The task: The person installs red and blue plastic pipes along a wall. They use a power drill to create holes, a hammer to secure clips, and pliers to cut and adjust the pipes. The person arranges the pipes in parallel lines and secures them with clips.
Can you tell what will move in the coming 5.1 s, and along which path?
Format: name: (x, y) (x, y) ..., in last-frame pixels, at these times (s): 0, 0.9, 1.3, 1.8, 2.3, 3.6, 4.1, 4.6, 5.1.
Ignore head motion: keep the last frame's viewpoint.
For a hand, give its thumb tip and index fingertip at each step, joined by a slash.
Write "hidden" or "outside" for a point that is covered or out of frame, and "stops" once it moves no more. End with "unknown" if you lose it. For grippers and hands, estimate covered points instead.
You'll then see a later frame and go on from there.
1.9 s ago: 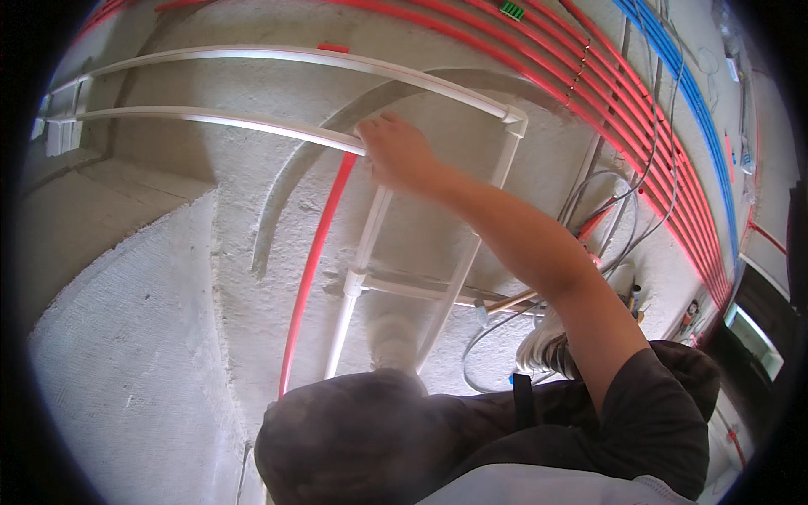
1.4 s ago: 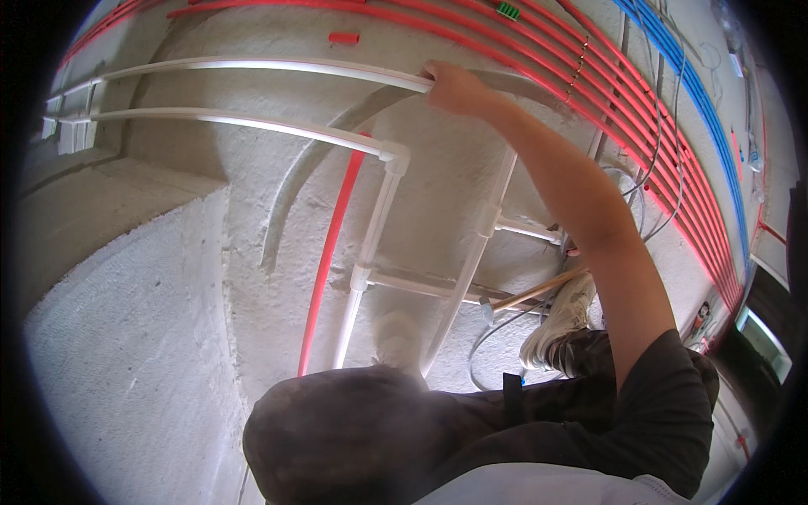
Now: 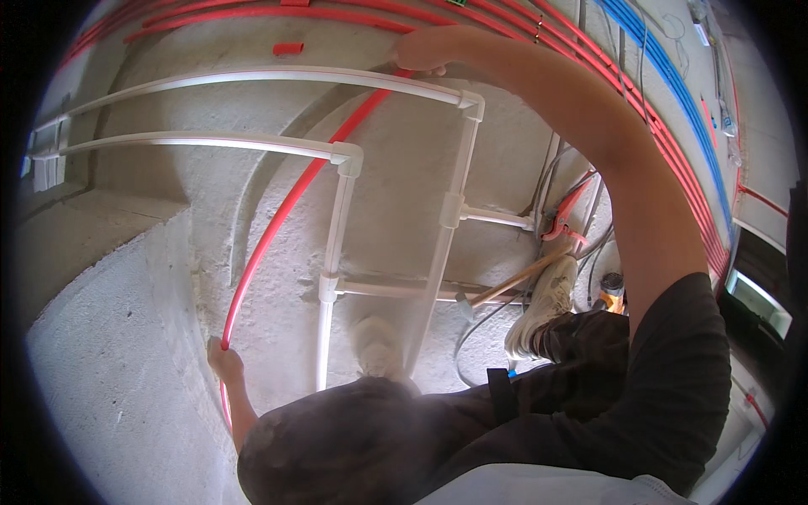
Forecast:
long bendable red conduit pipe: (250, 271) (291, 177) (339, 108) (345, 97) (466, 128) (428, 137) (441, 110) (489, 46) (493, 46)
left hand: (223, 351)/(224, 350) (232, 255)/(230, 263) (241, 177)/(231, 181) (232, 161)/(215, 163) (274, 133)/(259, 127) (393, 130)/(399, 102) (408, 84)/(392, 79) (436, 42)/(444, 35) (411, 41)/(427, 35)
right hand: (414, 69)/(408, 71) (498, 64)/(500, 50) (558, 102)/(559, 91) (535, 124)/(548, 118) (528, 129)/(539, 118) (548, 99)/(557, 87) (549, 28)/(557, 11) (582, 40)/(591, 33) (578, 107)/(581, 97)

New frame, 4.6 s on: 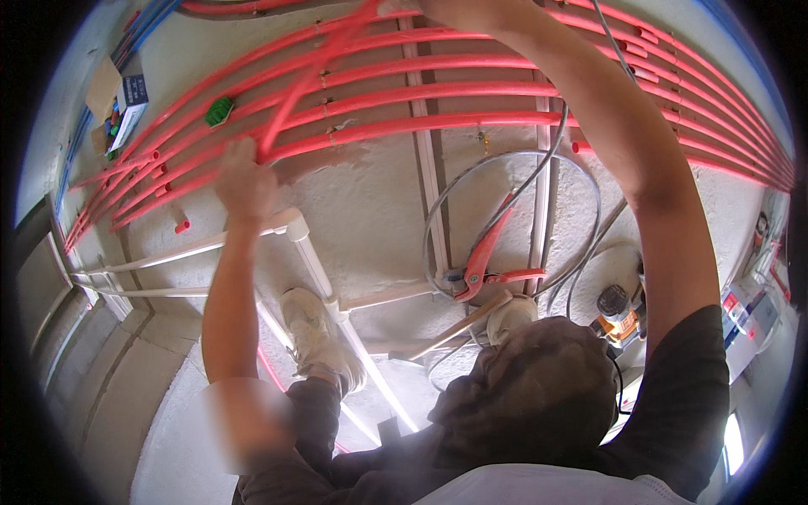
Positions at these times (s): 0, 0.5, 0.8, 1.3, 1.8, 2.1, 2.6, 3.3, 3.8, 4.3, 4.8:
long bendable red conduit pipe: (259, 162) (259, 162) (259, 183) (267, 185) (274, 183) (280, 184) (287, 181) (282, 186) (339, 174) (363, 164) (367, 163)
left hand: (249, 160)/(251, 147) (234, 176)/(242, 156) (235, 194)/(239, 182) (244, 197)/(248, 187) (249, 193)/(254, 183) (257, 194)/(264, 179) (256, 196)/(262, 185) (268, 190)/(279, 177) (307, 180)/(316, 172) (321, 171)/(331, 164) (320, 171)/(337, 155)
right hand: (388, 3)/outside (427, 129)/(429, 105) (422, 170)/(425, 133) (424, 179)/(429, 140) (433, 181)/(434, 138) (440, 182)/(441, 141) (454, 173)/(452, 140) (487, 184)/(515, 144) (504, 162)/(524, 130) (532, 188)/(546, 134) (536, 187)/(547, 133)

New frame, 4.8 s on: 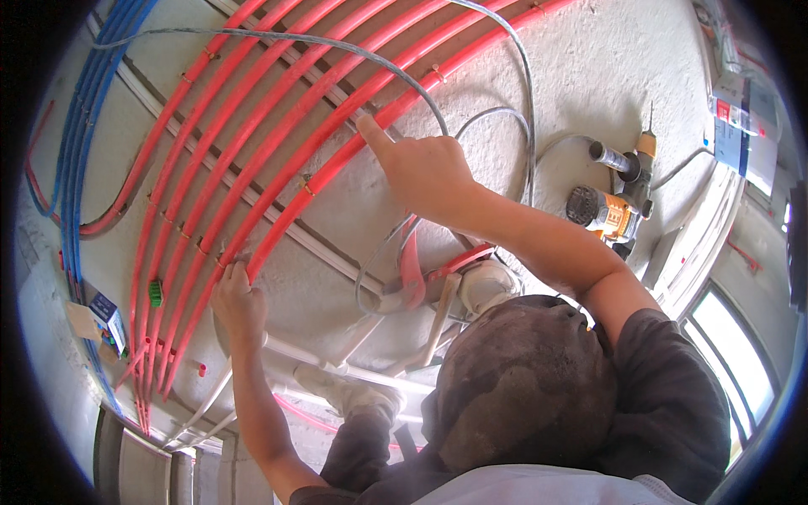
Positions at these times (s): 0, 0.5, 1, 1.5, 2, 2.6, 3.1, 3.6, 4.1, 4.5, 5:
long bendable red conduit pipe: (252, 271) (252, 273) (253, 272) (253, 272) (256, 267) (260, 271) (260, 265) (252, 283) (242, 349) (245, 371) (258, 387)
left hand: (243, 286)/(245, 266) (244, 285)/(244, 259) (248, 280)/(247, 257) (249, 282)/(247, 260) (246, 279)/(245, 258) (252, 277)/(248, 262) (259, 265)/(255, 256) (249, 285)/(246, 268) (250, 287)/(243, 274) (251, 280)/(244, 274) (257, 301)/(252, 292)
right hand: (399, 172)/(367, 117) (401, 170)/(368, 115) (396, 154)/(373, 116) (418, 104)/(396, 95) (416, 94)/(400, 91) (407, 106)/(394, 97) (353, 161)/(352, 145) (353, 164)/(348, 144) (354, 159)/(350, 136) (342, 161)/(338, 141) (262, 264)/(248, 259)

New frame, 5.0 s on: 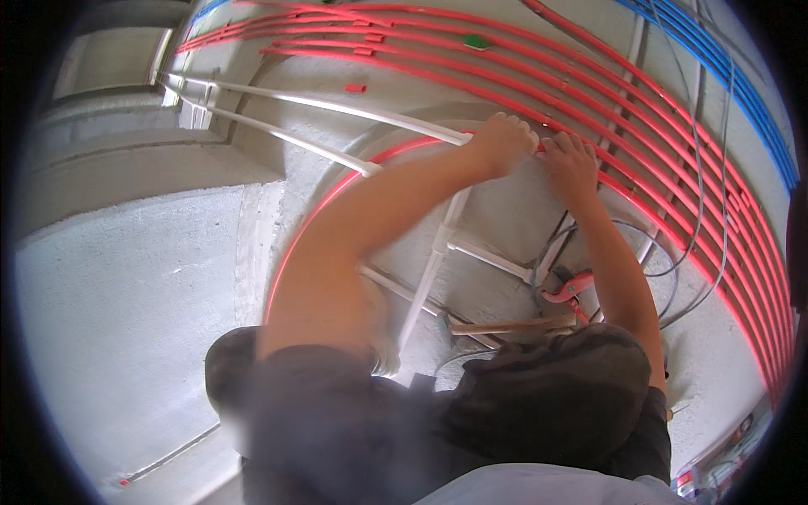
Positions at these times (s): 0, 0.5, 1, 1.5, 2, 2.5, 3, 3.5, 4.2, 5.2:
long bendable red conduit pipe: (389, 154) (407, 155) (381, 154) (373, 140) (379, 142) (395, 134) (400, 129) (387, 134) (381, 142) (387, 155)
left hand: (511, 151)/(519, 145) (329, 232)/(320, 223) (320, 212)/(313, 218) (327, 192)/(317, 197) (334, 199)/(324, 203) (335, 191)/(327, 202) (328, 194)/(320, 203) (325, 198)/(314, 207) (326, 201)/(318, 209) (326, 206)/(317, 212)
right hand: (547, 154)/(547, 140) (555, 156)/(564, 141) (558, 156)/(571, 146) (555, 143)/(575, 144) (555, 143)/(576, 138) (564, 148)/(575, 138) (646, 208)/(656, 200) (523, 128)/(524, 104) (490, 117)/(497, 91) (563, 146)/(567, 134)

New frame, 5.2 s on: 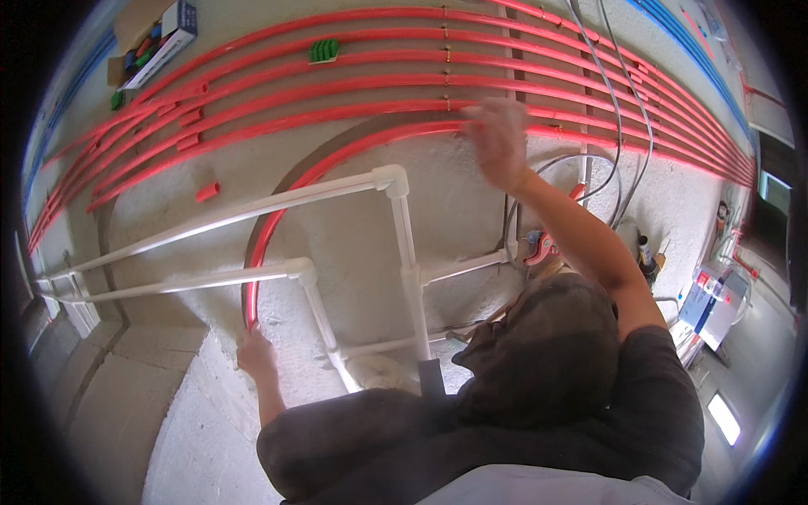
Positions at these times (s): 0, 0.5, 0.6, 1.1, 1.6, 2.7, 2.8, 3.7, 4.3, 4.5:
long bendable red conduit pipe: (266, 230) (277, 215) (274, 219) (269, 228) (259, 247) (249, 266) (249, 264) (261, 244) (292, 252) (302, 236)
left hand: (254, 324)/(249, 334) (248, 326)/(247, 344) (249, 326)/(247, 344) (248, 325)/(246, 343) (252, 321)/(251, 339) (257, 320)/(256, 334) (257, 318)/(255, 333) (257, 312)/(250, 323) (265, 351)/(260, 357) (262, 344)/(255, 348)
right hand: (468, 127)/(470, 113) (510, 116)/(505, 100) (508, 118)/(503, 100) (499, 116)/(503, 99) (457, 143)/(467, 117) (353, 153)/(334, 130) (355, 153)/(340, 133) (487, 131)/(483, 117) (465, 156)/(467, 139) (477, 162)/(479, 146)

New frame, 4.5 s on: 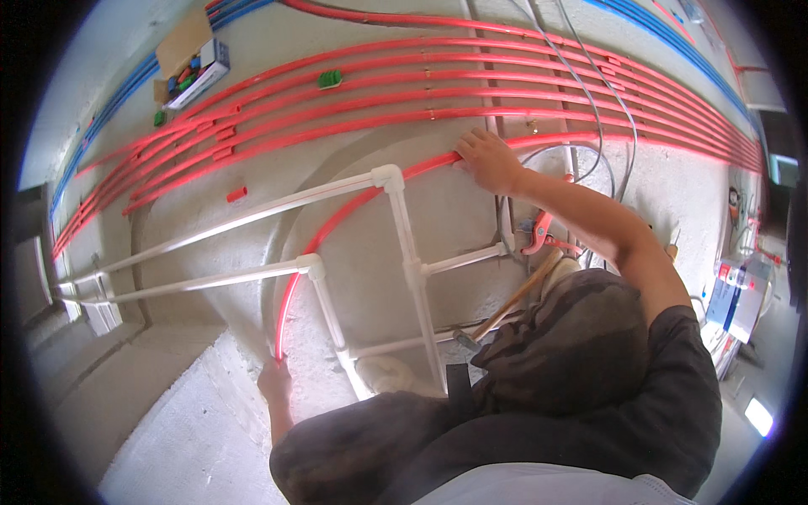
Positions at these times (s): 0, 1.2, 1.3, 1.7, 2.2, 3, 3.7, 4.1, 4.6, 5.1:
long bendable red conduit pipe: (316, 240) (306, 277) stops
orange and black power drill: hidden (648, 285) (661, 274) (660, 239) (486, 262) (558, 271) (497, 234) (506, 236) (540, 188) (463, 239)
thin metal drill bit: hidden hidden (693, 233) (657, 115) (397, 436) hidden hidden hidden (638, 196) (677, 95)
left hand: (283, 358)/(276, 363) (434, 182)/(423, 162) (455, 219)/(441, 200) (613, 173)/(599, 183) (458, 298)/(444, 289) (504, 257)/(474, 239) (506, 200)/(473, 176) (502, 228)/(482, 178) (502, 217)/(474, 169) (494, 240)/(465, 191)
right hand: (464, 166)/(463, 152) (644, 317)/(642, 315) (661, 309)/(660, 309) (677, 293)/(675, 280) (573, 205)/(552, 204) (506, 263)/(486, 212) (481, 216)/(452, 179) (603, 113)/(595, 114) (637, 212)/(642, 213) (443, 123)/(439, 113)

